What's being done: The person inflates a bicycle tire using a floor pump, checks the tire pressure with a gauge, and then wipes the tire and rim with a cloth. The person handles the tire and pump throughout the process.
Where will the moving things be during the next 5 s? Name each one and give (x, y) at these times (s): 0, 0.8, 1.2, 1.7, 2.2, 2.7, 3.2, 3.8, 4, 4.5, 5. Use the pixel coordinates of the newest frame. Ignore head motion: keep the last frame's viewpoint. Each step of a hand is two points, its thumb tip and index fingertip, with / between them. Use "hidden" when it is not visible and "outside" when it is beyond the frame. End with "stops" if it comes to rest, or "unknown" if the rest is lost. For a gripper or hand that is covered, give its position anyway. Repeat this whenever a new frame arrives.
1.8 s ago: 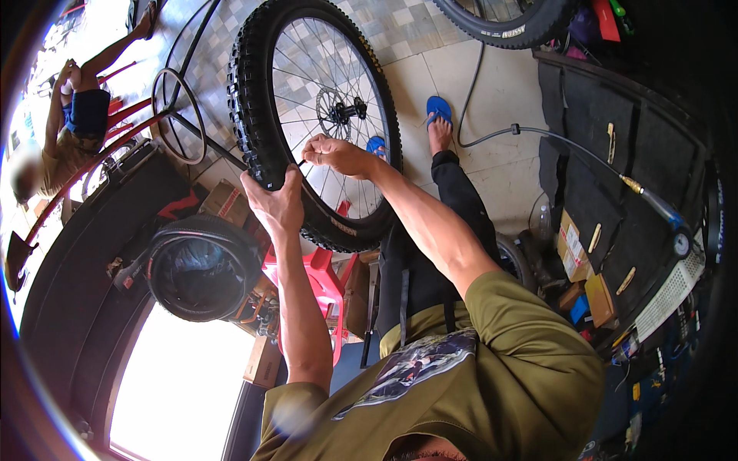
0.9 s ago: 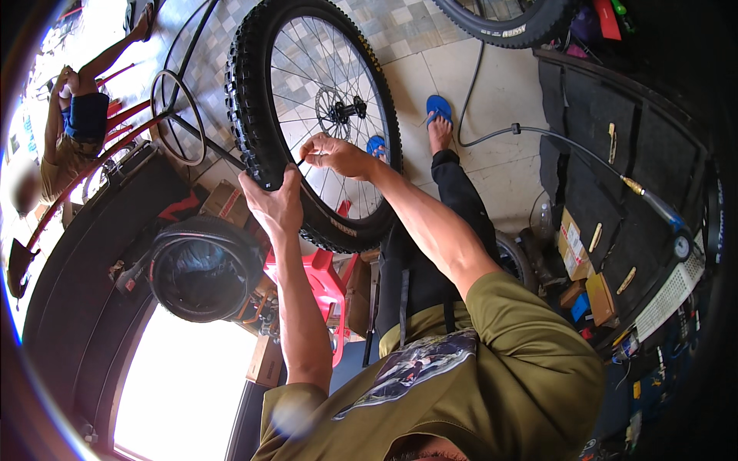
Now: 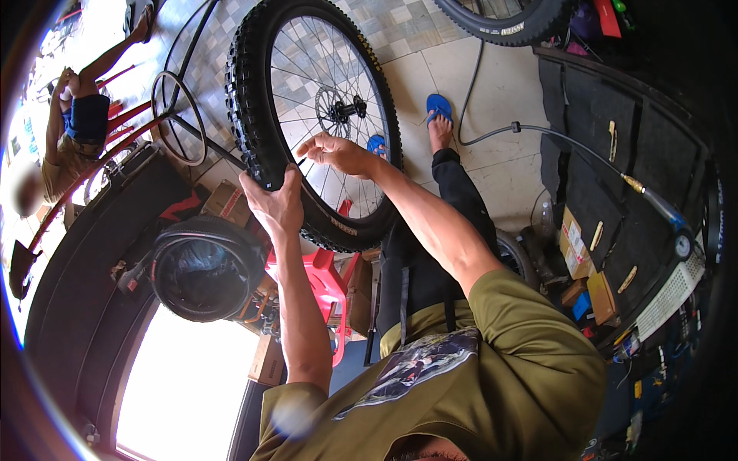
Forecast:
bicycle wheel with knobby black Maxxis tire: (319, 119) (319, 123) (320, 119) (320, 118) (320, 119) (322, 117) (336, 111) (422, 86) (438, 81) (423, 84) (426, 83)
left hand: (286, 165)/(264, 171) (290, 172)/(262, 177) (289, 168)/(264, 174) (290, 165)/(267, 171) (290, 165)/(267, 170) (296, 165)/(268, 171) (344, 146)/(305, 154) (355, 128)/(356, 122) (375, 118)/(377, 117) (398, 137)/(399, 133) (418, 140)/(418, 142)
right hand: (306, 156)/(300, 159) (304, 164)/(300, 166) (306, 156)/(304, 160) (312, 159)/(306, 157) (309, 158)/(304, 158) (320, 147)/(312, 146) (388, 107)/(389, 96) (410, 92)/(409, 87) (419, 85)/(418, 90) (402, 85)/(409, 97) (405, 83)/(410, 95)

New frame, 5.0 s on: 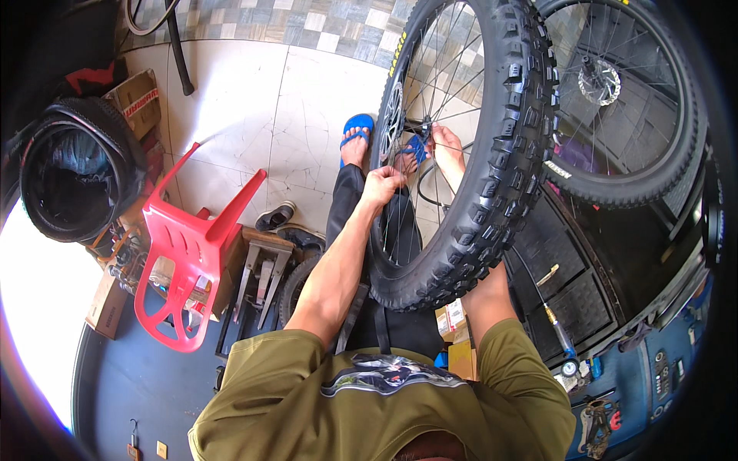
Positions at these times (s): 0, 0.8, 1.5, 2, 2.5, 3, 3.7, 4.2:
bicycle wheel with knobby black Maxxis tire: (453, 138) (445, 134) (447, 136) (443, 134) (498, 161) (521, 133) (445, 133) (444, 133)
left hand: (404, 178)/(402, 179) (367, 131)/(377, 117) (377, 133)/(385, 122) (379, 130)/(385, 121) (402, 145)/(416, 132) (417, 107)/(435, 94) (388, 117)/(390, 123) (393, 119)/(394, 122)
right hand: (434, 122)/(427, 134) (426, 128)/(423, 124) (425, 129)/(427, 121) (427, 137)/(429, 122) (458, 171)/(470, 137) (497, 126)/(498, 133) (440, 124)/(437, 126) (444, 122)/(443, 121)

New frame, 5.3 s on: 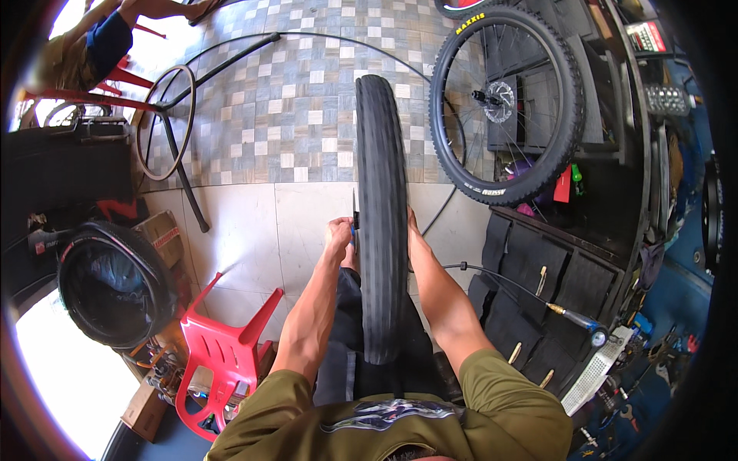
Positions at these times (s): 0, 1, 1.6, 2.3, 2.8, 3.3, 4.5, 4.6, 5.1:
bicycle wheel with knobby black Maxxis tire: (381, 219) (369, 221) (368, 201) (354, 189) (366, 262) (353, 278) stops
gray-purple cloth: (648, 267) (648, 267) (648, 267) (639, 256) (630, 283) (279, 327) (319, 335) (314, 330) (308, 314)
left hand: (347, 223)/(356, 221) (347, 224)/(354, 223) (352, 231)/(374, 220) (330, 237)/(329, 187) (364, 349)/(385, 325) (268, 348)/(245, 306) (316, 366)/(317, 357) (318, 366)/(319, 358) (297, 352)/(300, 325)
right hand: (386, 209)/(386, 210) (386, 215)/(384, 213) (382, 251)/(380, 233) (637, 275)/(648, 281) (657, 294)/(651, 274) (307, 347)/(307, 342) (352, 325)/(336, 302) (328, 336)/(310, 308) (312, 349)/(310, 343)

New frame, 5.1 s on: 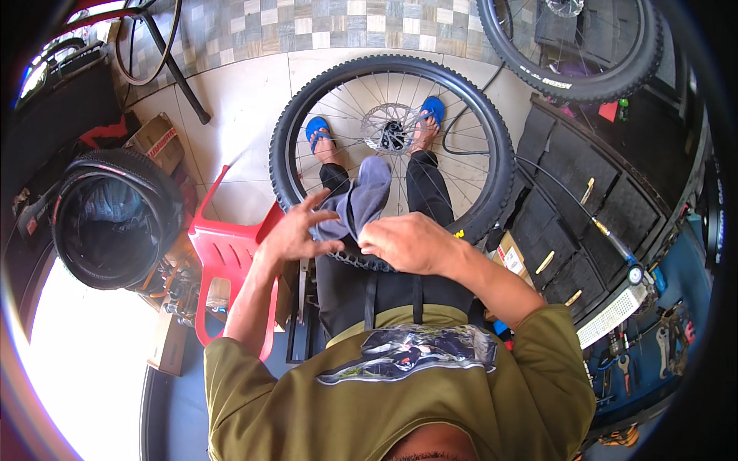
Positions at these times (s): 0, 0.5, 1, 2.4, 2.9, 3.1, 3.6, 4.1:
gray-purple cloth: (357, 202) (330, 168) (302, 158) (360, 179) (355, 182) (362, 155) (364, 113) (372, 106)
left hand: (337, 251)/(338, 215) (323, 191)/(326, 175) (337, 222)/(311, 158) (279, 156)/(310, 144) (313, 163)/(303, 164) (317, 137)/(310, 135) (346, 96)/(341, 87) (367, 93)/(362, 85)
right hand: (367, 251)/(364, 242) (362, 248)/(342, 218) (335, 219)/(328, 196) (446, 175)/(440, 173) (430, 190)/(431, 189) (425, 175)/(431, 174) (434, 148)/(441, 150) (447, 134)/(453, 139)

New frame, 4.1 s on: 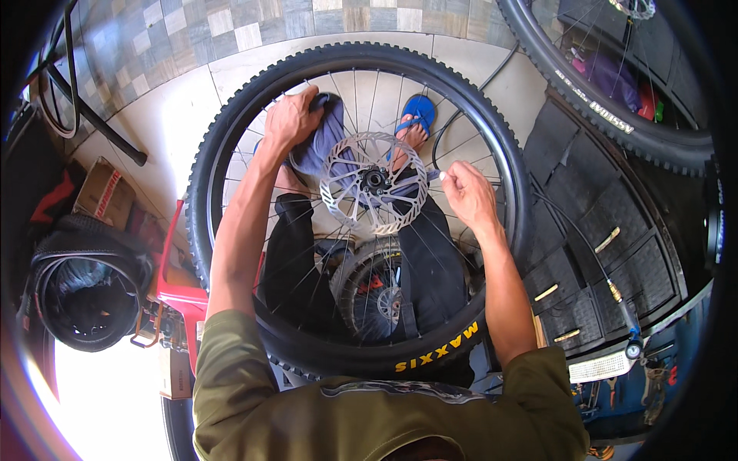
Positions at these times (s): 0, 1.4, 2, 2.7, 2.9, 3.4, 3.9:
gray-purple cloth: (327, 150) (351, 137) (349, 133) (340, 146) (350, 180) (379, 271) (325, 39)
left hand: (323, 110)/(313, 98) (353, 96)/(352, 82) (348, 73)/(348, 64) (315, 93)/(313, 88) (300, 150)/(293, 146) (289, 297)/(286, 261) (241, 87)/(223, 78)
right hand: (443, 176)/(451, 180) (448, 171)/(458, 178) (438, 178)/(448, 182) (451, 170)/(460, 177) (466, 166)/(473, 172) (502, 243)/(504, 251) (448, 90)/(452, 103)

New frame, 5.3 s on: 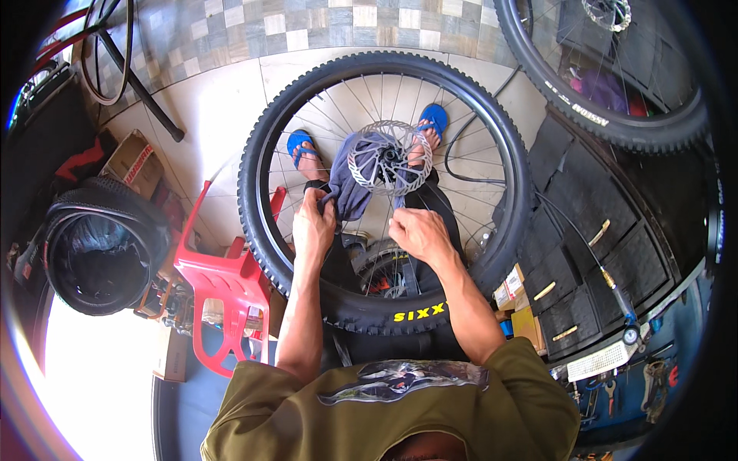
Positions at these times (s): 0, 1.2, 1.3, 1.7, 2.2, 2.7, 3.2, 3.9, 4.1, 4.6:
gray-purple cloth: (360, 175) (360, 192) (355, 195) (365, 196) (366, 210) (362, 200) (367, 215) (325, 301) (374, 287) (370, 205)
left hand: (330, 201)/(322, 196) (343, 245)/(335, 240) (327, 223)/(317, 223) (341, 230)/(337, 226) (369, 286)/(369, 284) (337, 214)/(333, 212) (359, 287)/(368, 286) (269, 296)/(275, 292) (281, 268)/(262, 260) (281, 256)/(264, 252)
right hand: (393, 220)/(403, 224) (388, 234)/(400, 237) (382, 247)/(393, 248) (372, 260)/(386, 260) (399, 218)/(410, 225) (375, 265)/(390, 263) (382, 262)/(389, 260) (390, 313)/(381, 289) (387, 306)/(390, 287) (311, 197)/(322, 190)

